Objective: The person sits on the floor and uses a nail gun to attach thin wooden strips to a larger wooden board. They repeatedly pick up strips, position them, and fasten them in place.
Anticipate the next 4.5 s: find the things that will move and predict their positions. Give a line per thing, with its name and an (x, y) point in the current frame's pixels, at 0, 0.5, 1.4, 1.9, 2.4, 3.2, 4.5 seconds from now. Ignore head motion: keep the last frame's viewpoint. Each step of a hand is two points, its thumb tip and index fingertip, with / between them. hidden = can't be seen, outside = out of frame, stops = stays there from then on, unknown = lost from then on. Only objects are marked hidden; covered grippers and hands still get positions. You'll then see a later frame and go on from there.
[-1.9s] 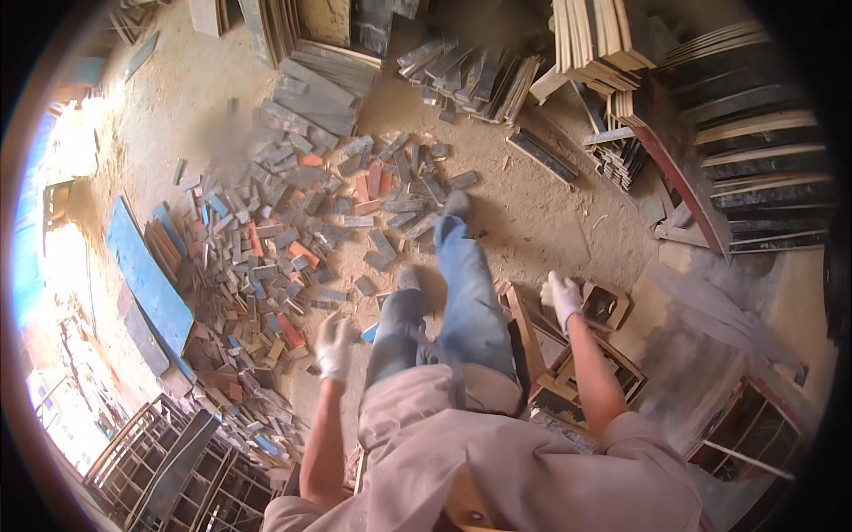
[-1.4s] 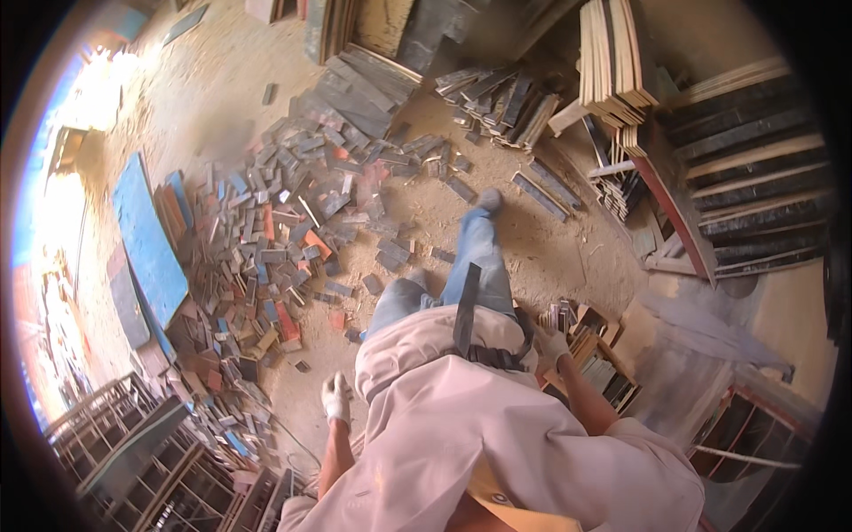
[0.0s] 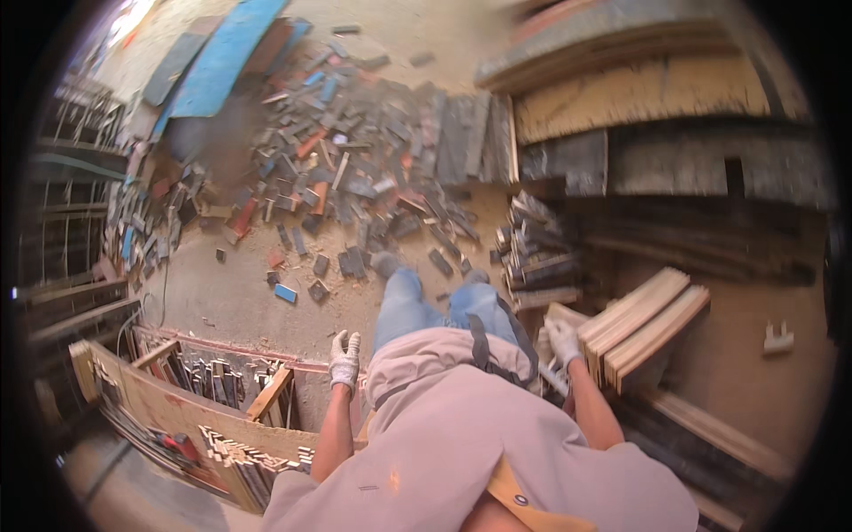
red pneumatic nail gun: (180, 447) (180, 447) (180, 447) (180, 447) (180, 447) (180, 447) (188, 463)
left hand: (355, 332)/(346, 330) (346, 345)/(338, 342) (374, 374)/(384, 376) (256, 403)/(265, 400) (242, 407)/(249, 414) (199, 375)/(207, 387) (205, 412)/(204, 402)
right hand: (545, 320)/(544, 325) (529, 301)/(527, 301) (337, 157)/(345, 162) (298, 206)/(305, 206) (193, 250)/(196, 243) (165, 412)/(169, 424) (199, 459)/(204, 463)

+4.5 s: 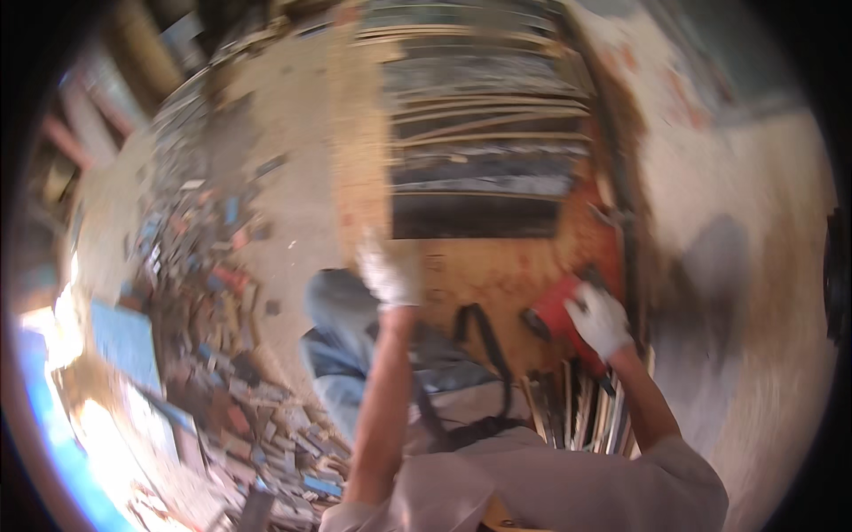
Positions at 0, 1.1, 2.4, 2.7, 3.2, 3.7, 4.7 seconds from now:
red pneumatic nail gun: (570, 314) (589, 313) stops
dark-faced wooden strip: hidden (541, 221) (487, 281) (486, 276) (492, 279) (481, 255) (474, 256)
dark speckled wooden strip: hidden (477, 248) (487, 253) (481, 255) (508, 252) (546, 233) (485, 274)
gray-faced wooden strip: hidden (456, 233) (494, 230) (491, 222) stops
left hand: (411, 245)/(370, 226) (402, 260)/(380, 234) (415, 292)/(388, 253) (413, 289)/(390, 265) (414, 292)/(410, 281) (396, 269)/(396, 255) (378, 261)/(372, 260)
right hand: (569, 303)/(579, 295) (628, 238)/(621, 231) (570, 263)/(572, 252) (563, 237)/(565, 229) (593, 237)/(588, 225) (631, 232)/(628, 222) (567, 261)/(562, 254)

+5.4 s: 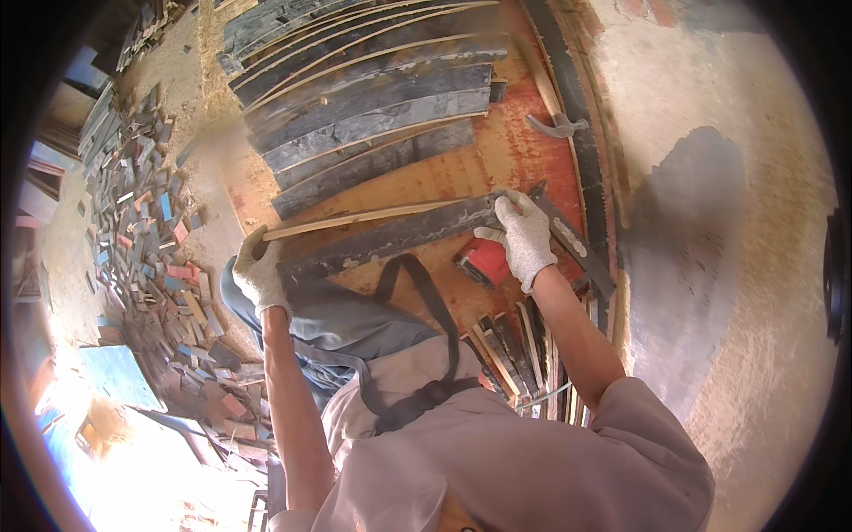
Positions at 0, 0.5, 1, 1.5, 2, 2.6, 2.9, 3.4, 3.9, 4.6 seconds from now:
dark-faced wooden strip: (363, 217) (374, 209) (382, 206) (372, 209) (371, 207) (389, 180) (373, 204) (371, 203) (372, 207) (366, 210)
dark speckled wooden strip: (393, 238) (383, 229) (395, 238) (457, 267) (442, 255) (452, 258) (410, 228) (380, 222) stops
left hand: (276, 238)/(265, 227) (268, 242)/(264, 232) (272, 230)/(272, 234) (341, 206)/(360, 225) (370, 209)/(375, 223) (370, 194)/(367, 184) (336, 226)/(325, 212) (270, 236)/(263, 242) (272, 244)/(263, 246) (274, 254)/(262, 251)
right hand: (500, 198)/(493, 191) (495, 193)/(489, 185) (503, 194)/(497, 184) (563, 193)/(550, 178) (553, 195)/(542, 181) (577, 178)/(560, 162) (525, 182)/(517, 174) (486, 184)/(484, 177) (469, 187)/(469, 179) (468, 190)/(469, 181)

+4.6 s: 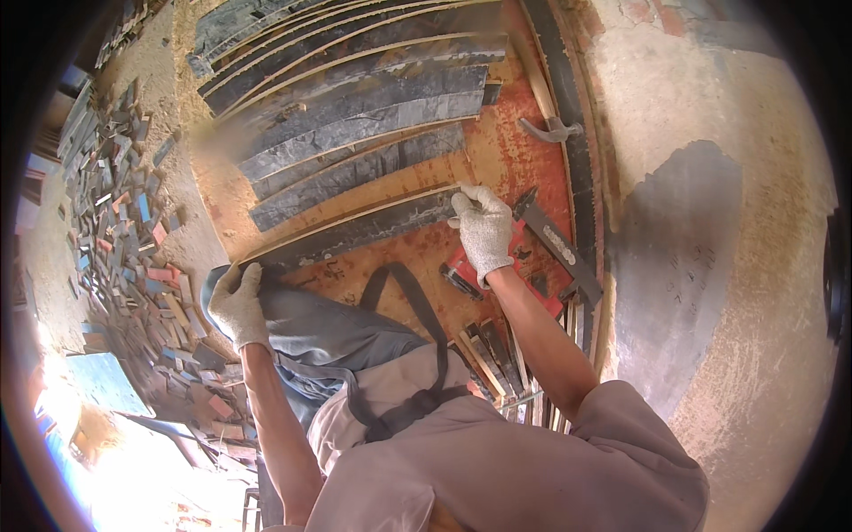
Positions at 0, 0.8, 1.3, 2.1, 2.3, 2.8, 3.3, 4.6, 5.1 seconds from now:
red pneumatic nail gun: (497, 266) (497, 266) (497, 266) (509, 257) (559, 262) (534, 246) (514, 244) (524, 279) (505, 275)
dark-faced wooden strip: (349, 217) (346, 219) (361, 212) (354, 214) (356, 212) (360, 209) (348, 213) (429, 198) (432, 197)
dark speckled wooden strip: (357, 231) (353, 231) (363, 228) (356, 229) (359, 226) (363, 223) (351, 226) (435, 219) (438, 217)
left hand: (255, 265)/(241, 261) (256, 266)/(240, 266) (360, 222)/(353, 213) (359, 212)/(356, 216) (358, 210)/(355, 213) (359, 209)/(357, 212) (360, 209)/(358, 213) (353, 237)/(361, 236) (354, 237)/(365, 238)
right hand: (455, 196)/(456, 185) (450, 193)/(459, 192) (446, 188)/(454, 189) (502, 276)/(525, 240) (527, 278)/(536, 277) (512, 264)/(519, 283) (498, 269)/(483, 251) (502, 297)/(505, 321) (488, 298)/(496, 320)

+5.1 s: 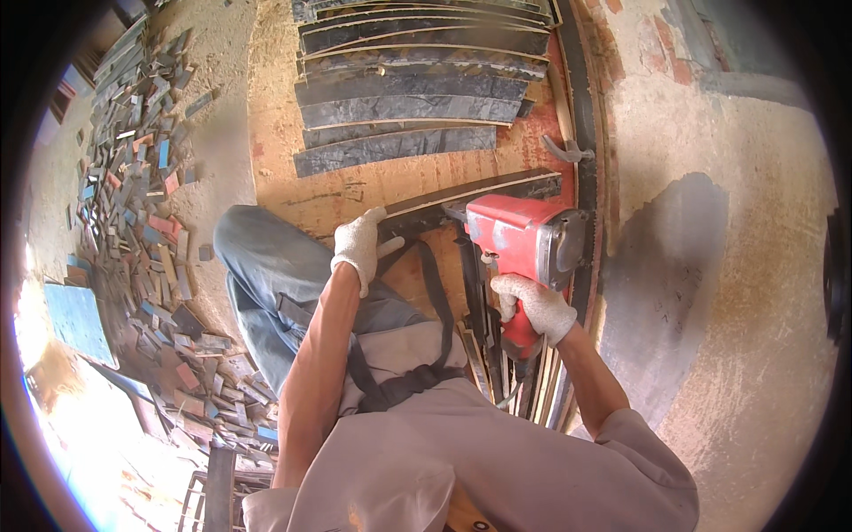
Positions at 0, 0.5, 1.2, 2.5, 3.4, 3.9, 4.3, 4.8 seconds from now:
red pneumatic nail gun: (519, 253) (512, 263) (561, 230) (540, 253) (540, 253) (540, 253) (540, 253) (521, 248)
dark-faced wooden strip: (457, 189) (455, 190) (439, 182) stops
dark speckled wooden strip: (459, 206) (458, 207) (441, 202) stops
bundle of silver nail strips: hidden hidden hidden hidden hidden outside (561, 166) (555, 175)
left hand: (380, 208)/(387, 214) (380, 208)/(387, 213) (403, 221)/(398, 209) (294, 37)/(269, 50) (291, 41)/(261, 51) (288, 24)/(261, 41) (265, 120)/(238, 117) (448, 244)/(439, 213)
right hand: (497, 280)/(502, 301) (487, 293)/(487, 297) (548, 239)/(530, 234) outside outside (504, 21)/(507, 19) (555, 191)/(570, 183) (526, 255)/(545, 258)

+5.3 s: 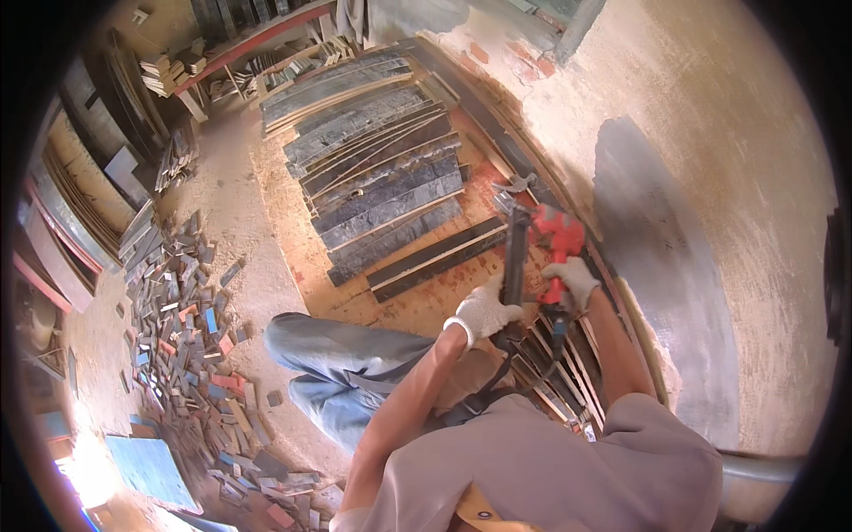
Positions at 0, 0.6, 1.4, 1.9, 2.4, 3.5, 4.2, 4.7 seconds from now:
red pneumatic nail gun: (554, 249) (584, 209) (519, 287) stops
silver nail strip: hidden hidden hidden hidden hidden (489, 327) (480, 326) (481, 284)
silver nail strip: hidden hidden hidden hidden hidden hidden (458, 325) (490, 341)
left hand: (515, 314)/(503, 286) (477, 289)/(441, 251) (484, 287)/(475, 273) (482, 388)/(476, 387) (495, 380)/(484, 379) (433, 269)/(425, 271) (451, 272)/(464, 284) (470, 307)/(461, 308)
right hand: (541, 271)/(544, 271) (552, 227)/(561, 220) (513, 302)/(513, 306) (512, 306)/(511, 312) (533, 218)/(530, 207) (499, 337)/(501, 326) (488, 344)/(487, 329) (495, 350)/(497, 356)

